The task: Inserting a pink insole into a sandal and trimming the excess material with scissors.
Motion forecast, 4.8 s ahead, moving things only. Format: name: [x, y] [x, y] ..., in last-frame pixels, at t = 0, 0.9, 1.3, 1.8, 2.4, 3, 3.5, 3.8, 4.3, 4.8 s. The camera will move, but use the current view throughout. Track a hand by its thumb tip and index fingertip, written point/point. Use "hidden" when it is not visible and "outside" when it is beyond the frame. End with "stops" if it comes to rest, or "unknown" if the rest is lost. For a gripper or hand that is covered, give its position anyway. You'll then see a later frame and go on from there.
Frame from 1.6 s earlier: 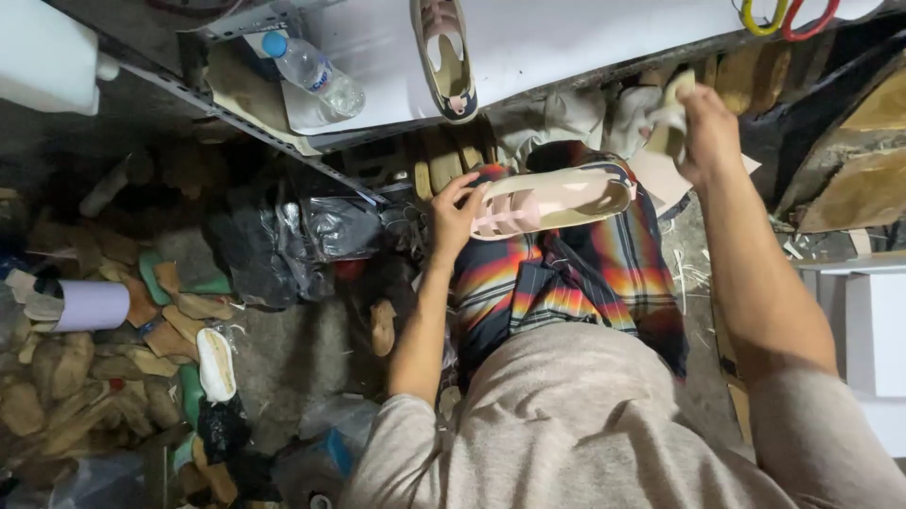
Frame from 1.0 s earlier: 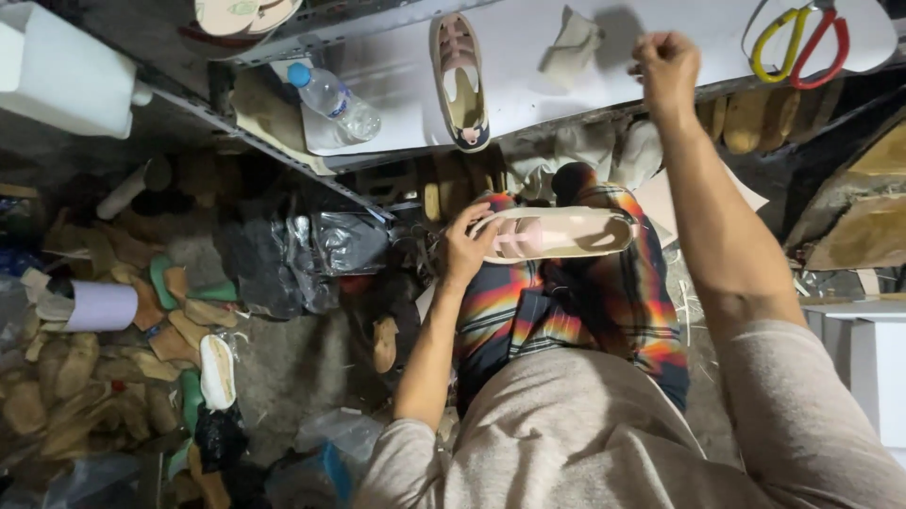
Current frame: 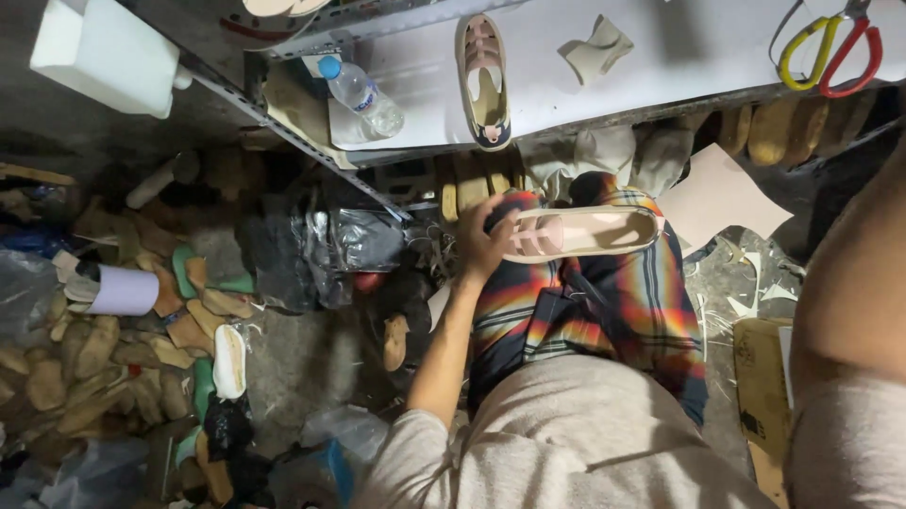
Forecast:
pink strappy sandal: [578, 233] [575, 240] [573, 242] [559, 246] [579, 231] [576, 228] [569, 229] [567, 228] [567, 229] [573, 226]
beige insole: hidden [584, 198] [580, 206] [596, 203] [694, 230] [595, 226] [583, 226] [581, 225] [577, 228] [588, 230]
left hand: [514, 212]/[499, 196] [489, 207]/[491, 193] [499, 214]/[499, 195] [514, 205]/[515, 186] [491, 215]/[490, 201] [502, 229]/[497, 215] stops
right hand: [839, 35]/[860, 39] [679, 196]/[665, 182] [673, 201]/[663, 186] [579, 239]/[572, 193] [669, 252]/[667, 248] [617, 236]/[629, 244] [584, 251]/[595, 247] [579, 248]/[588, 244] [565, 243]/[571, 241] [624, 225]/[615, 221]

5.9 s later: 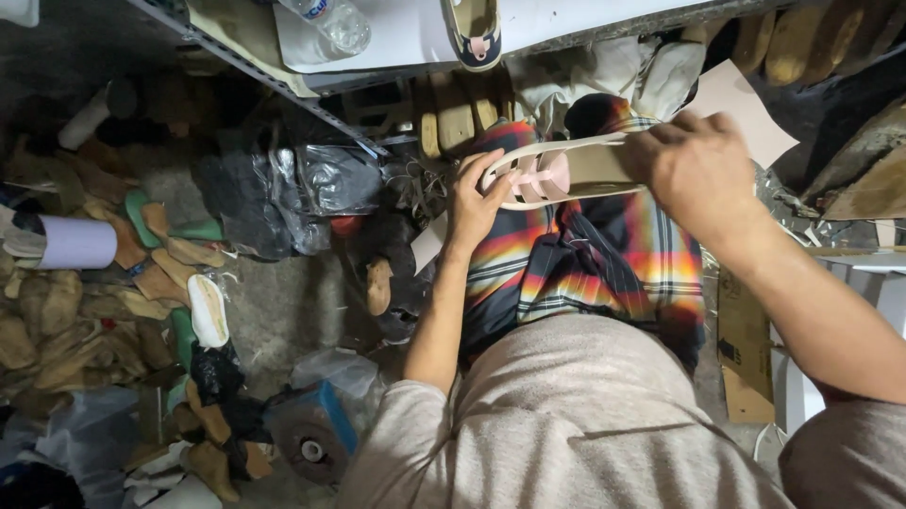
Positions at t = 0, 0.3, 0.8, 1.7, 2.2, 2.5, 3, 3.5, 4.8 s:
pink strappy sandal: [578, 170] [580, 169] [583, 187] [594, 186] [593, 199] [575, 227] [571, 217] [570, 217] [575, 232]
beige insole: [592, 170] [597, 168] [598, 171] [606, 174] [607, 189] [576, 213] [574, 200] [573, 196] [572, 211]
left hand: [513, 175]/[502, 152] [507, 173]/[500, 154] [530, 212]/[526, 183] [542, 211]/[534, 176] [525, 204]/[526, 180] [538, 170]/[557, 166] [539, 161]/[542, 157] [537, 174]/[540, 167] [545, 164]/[561, 169]
right hand: [651, 161]/[645, 156] [668, 148]/[674, 120] [663, 131]/[672, 96] [638, 172]/[649, 171] [636, 168]/[639, 150] [580, 173]/[581, 155] [568, 211]/[574, 203] [566, 214]/[574, 209] [582, 201]/[570, 169]

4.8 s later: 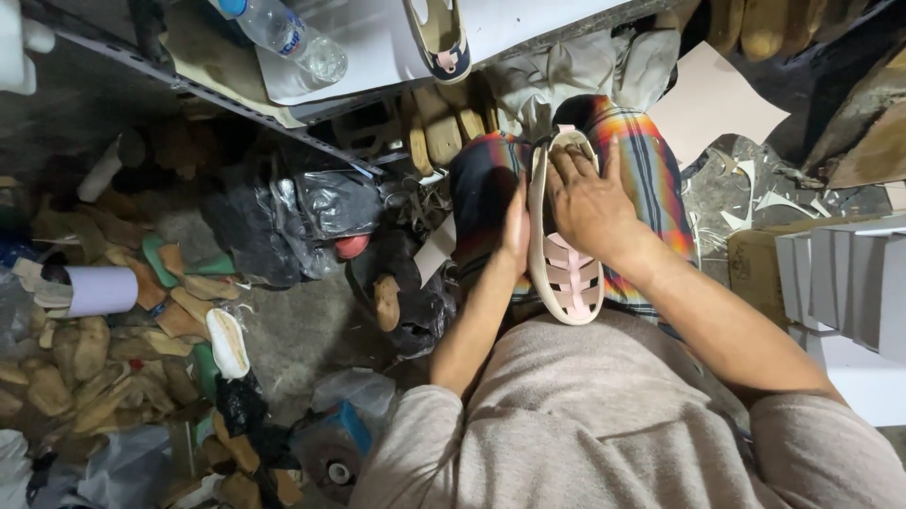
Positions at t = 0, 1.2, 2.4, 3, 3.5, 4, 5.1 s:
pink strappy sandal: [563, 229] [557, 216] [571, 228] [556, 210] [594, 167] [533, 200] [559, 227]
beige insole: [558, 209] [561, 195] [567, 207] [559, 189] [623, 152] [546, 215] [560, 232]
left hand: [526, 166]/[545, 169] [518, 172]/[519, 169] [542, 165]/[557, 168] [536, 154]/[555, 164] [557, 205]/[543, 152] [460, 160]/[531, 135] [536, 161]/[562, 159]
right hand: [564, 198]/[551, 169] [554, 220]/[568, 215] [556, 208]/[555, 174] [560, 234]/[554, 217] [569, 198]/[588, 203] [555, 283]/[560, 259] [539, 268]/[552, 251]

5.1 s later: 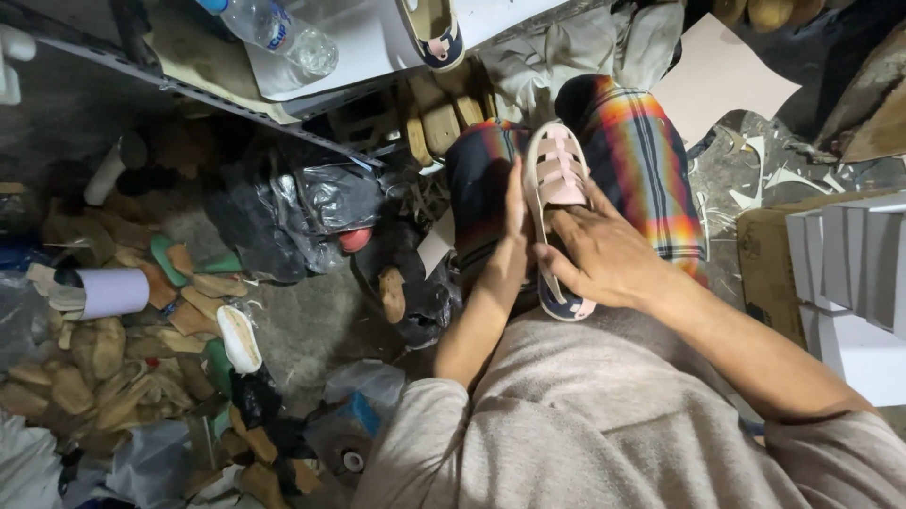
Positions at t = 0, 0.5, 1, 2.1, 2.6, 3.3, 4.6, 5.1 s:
pink strappy sandal: [558, 215] [550, 199] [562, 212] [559, 215] [561, 217] [535, 188] [523, 179] [507, 185]
beige insole: [559, 221] [551, 199] [565, 223] [572, 231] [577, 235] [565, 200] [546, 199] [537, 204]
left hand: [532, 147]/[560, 143] [499, 159]/[571, 167] [516, 140]/[517, 131] [511, 151]/[514, 137] [518, 158]/[526, 144] [450, 193]/[481, 133] [441, 173]/[483, 122] [420, 196]/[464, 125]
right hand: [537, 259]/[551, 240] [637, 191]/[616, 169] [571, 253]/[540, 225] [568, 267]/[574, 264] [568, 264]/[566, 258] [546, 229]/[545, 228] [584, 251]/[550, 219] [565, 254]/[545, 228]

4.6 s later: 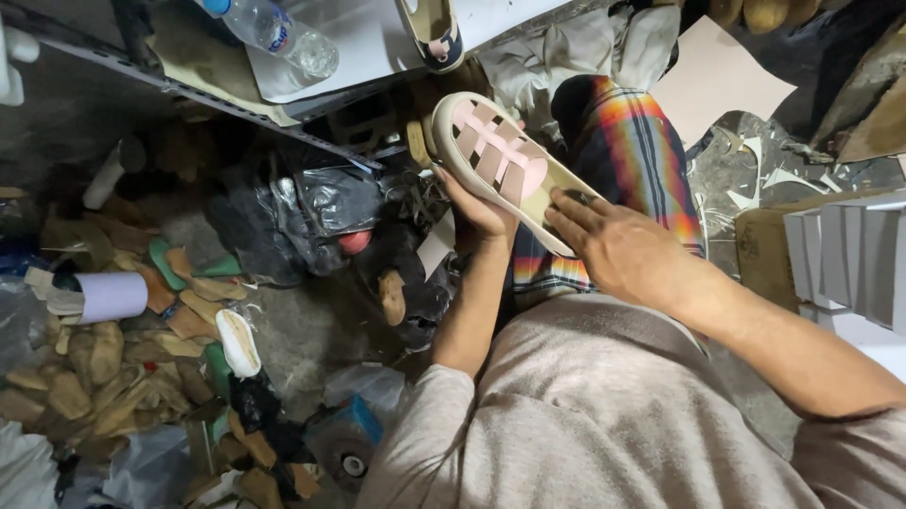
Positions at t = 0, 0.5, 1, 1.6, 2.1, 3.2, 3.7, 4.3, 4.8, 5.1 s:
pink strappy sandal: [521, 175] [505, 181] [553, 197] [598, 191] [584, 212] [558, 221] [565, 228] [571, 222] [556, 228] [564, 227]
beige insole: [544, 195] [535, 200] [570, 191] [609, 174] [588, 195] [552, 204] [558, 212] [563, 210] [550, 214] [554, 216]
left hand: [440, 170]/[481, 119] [419, 193]/[462, 122] [474, 182]/[544, 191] [535, 218]/[597, 210] [534, 186]/[615, 204] [495, 139]/[542, 116] [500, 161]/[515, 132] [513, 151]/[517, 132] [518, 130]/[553, 115] [518, 128]/[545, 116]
right hand: [582, 245]/[548, 214] [563, 248]/[543, 224] [654, 208]/[597, 193] [655, 126]/[637, 112] [602, 123]/[589, 107] [577, 209]/[562, 174] [549, 167]/[555, 150] [561, 163]/[544, 146] [576, 212]/[561, 195] [578, 200]/[541, 188]

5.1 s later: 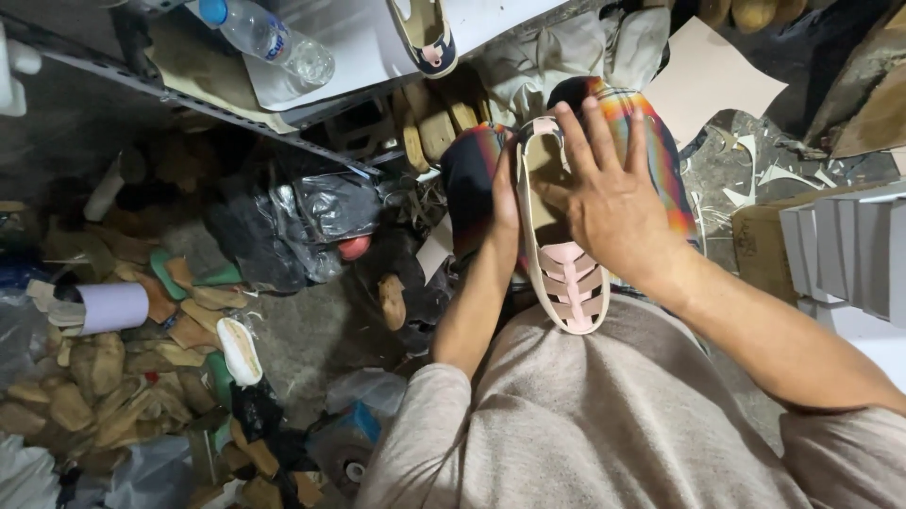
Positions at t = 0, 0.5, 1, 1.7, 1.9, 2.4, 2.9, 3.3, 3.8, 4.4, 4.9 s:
pink strappy sandal: [562, 226] [563, 224] [566, 221] [569, 229] [573, 233] [569, 223] [577, 226] [605, 185] [622, 188] [616, 190] [615, 170]
beige insole: [552, 216] [550, 213] [564, 198] [552, 226] [556, 229] [569, 190] [586, 193] [633, 165] hidden hidden hidden
left hand: [515, 130]/[541, 118] [514, 115]/[549, 115] [514, 137]/[544, 118] [528, 126]/[546, 115] [527, 132]/[545, 128] [527, 125]/[553, 116] [563, 112]/[569, 107] [548, 136]/[565, 135] [540, 197]/[559, 213] [540, 193]/[555, 208] [533, 175]/[547, 199]
right hand: [575, 199]/[538, 188] [528, 256]/[542, 202] [548, 270]/[561, 266] [555, 192]/[547, 156] [557, 191]/[545, 158] [548, 271]/[541, 234] [530, 275]/[553, 273] [569, 254]/[584, 244] [543, 237]/[528, 246] [548, 236]/[527, 249] [537, 223]/[534, 204]

